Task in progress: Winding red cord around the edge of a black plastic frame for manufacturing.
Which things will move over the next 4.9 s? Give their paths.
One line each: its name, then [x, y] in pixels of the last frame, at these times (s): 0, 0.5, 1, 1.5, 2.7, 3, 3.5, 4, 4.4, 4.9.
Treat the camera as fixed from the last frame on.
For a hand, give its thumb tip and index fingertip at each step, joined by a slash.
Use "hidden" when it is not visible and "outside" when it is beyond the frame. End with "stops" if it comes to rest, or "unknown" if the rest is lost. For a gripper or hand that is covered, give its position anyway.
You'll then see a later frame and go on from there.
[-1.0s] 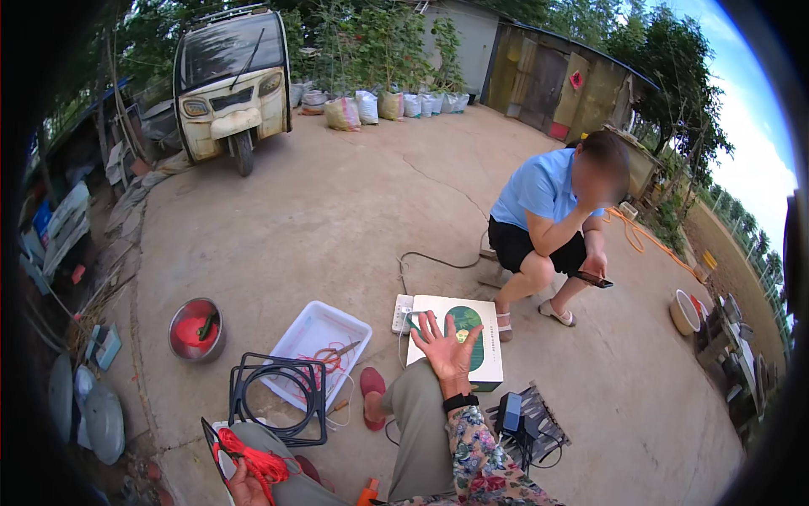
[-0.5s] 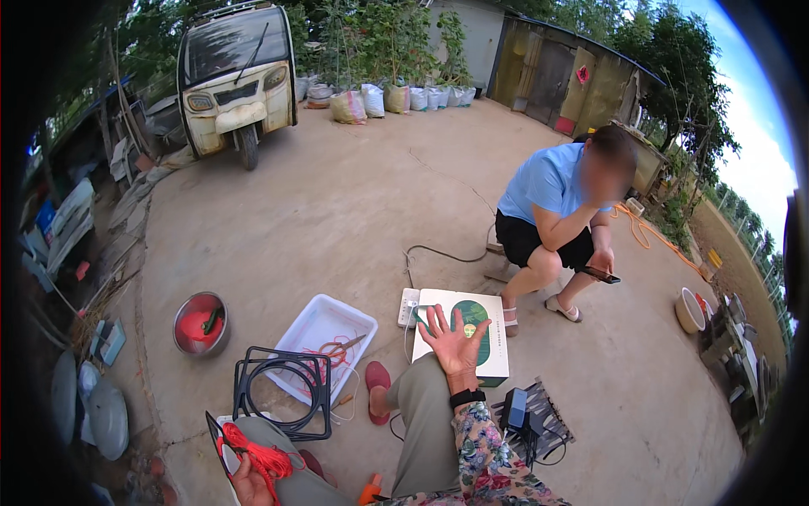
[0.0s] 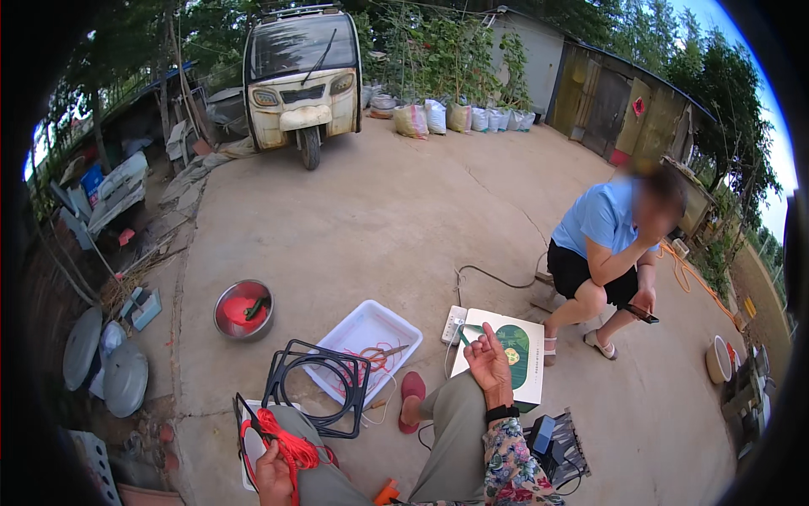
black plastic frame with red cord bundle: [281, 445] [265, 456] [252, 412] [266, 336] [281, 295] [268, 305] [260, 289] [230, 324] [193, 355] [223, 421]
small orange stool: [387, 493] [387, 493] [369, 465] [367, 429] [410, 389] [383, 431] [412, 399] [412, 399] hidden hidden
left hand: [270, 440]/[275, 438] [246, 454]/[255, 450] [228, 406]/[238, 400] [247, 329]/[256, 323] [262, 283]/[270, 278] [251, 293]/[259, 289] [242, 281]/[249, 278] [209, 318]/[217, 311] [172, 352]/[178, 343] [210, 426]/[210, 411]
right hand: [492, 334]/[483, 323] [488, 365]/[479, 365] [401, 401]/[406, 388] [395, 393]/[393, 369] [414, 381]/[416, 359] [410, 394]/[414, 371] [379, 383]/[387, 363] [377, 391]/[385, 369] [395, 417]/[395, 401] [499, 370]/[504, 365]

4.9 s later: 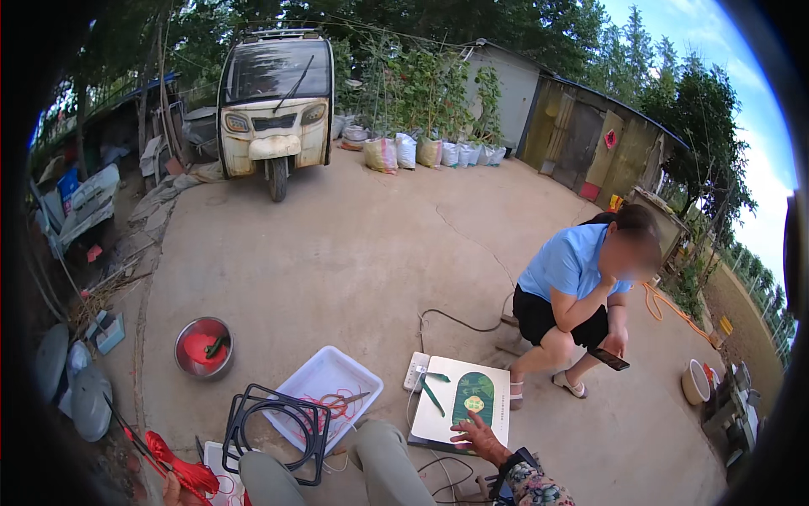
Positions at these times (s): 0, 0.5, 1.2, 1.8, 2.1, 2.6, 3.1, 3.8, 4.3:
black plastic frame with red cord bundle: [183, 471] [211, 476] [259, 476] [264, 477] [260, 476] [258, 474] [255, 471] [222, 454] [233, 481]
left hand: [171, 475]/[170, 459] [207, 491]/[209, 475] [243, 480]/[245, 468] [251, 480]/[253, 469] [244, 480]/[250, 468] [242, 479]/[248, 467] [244, 481]/[251, 470] [224, 484]/[231, 469] [207, 477]/[217, 465]
right hand: [462, 426]/[469, 419] [529, 391]/[516, 385] [536, 405]/[513, 395] [537, 413]/[513, 400] [536, 415]/[511, 400] [563, 407]/[539, 390] [539, 414]/[515, 400] [524, 418]/[504, 402] [422, 472]/[415, 443]

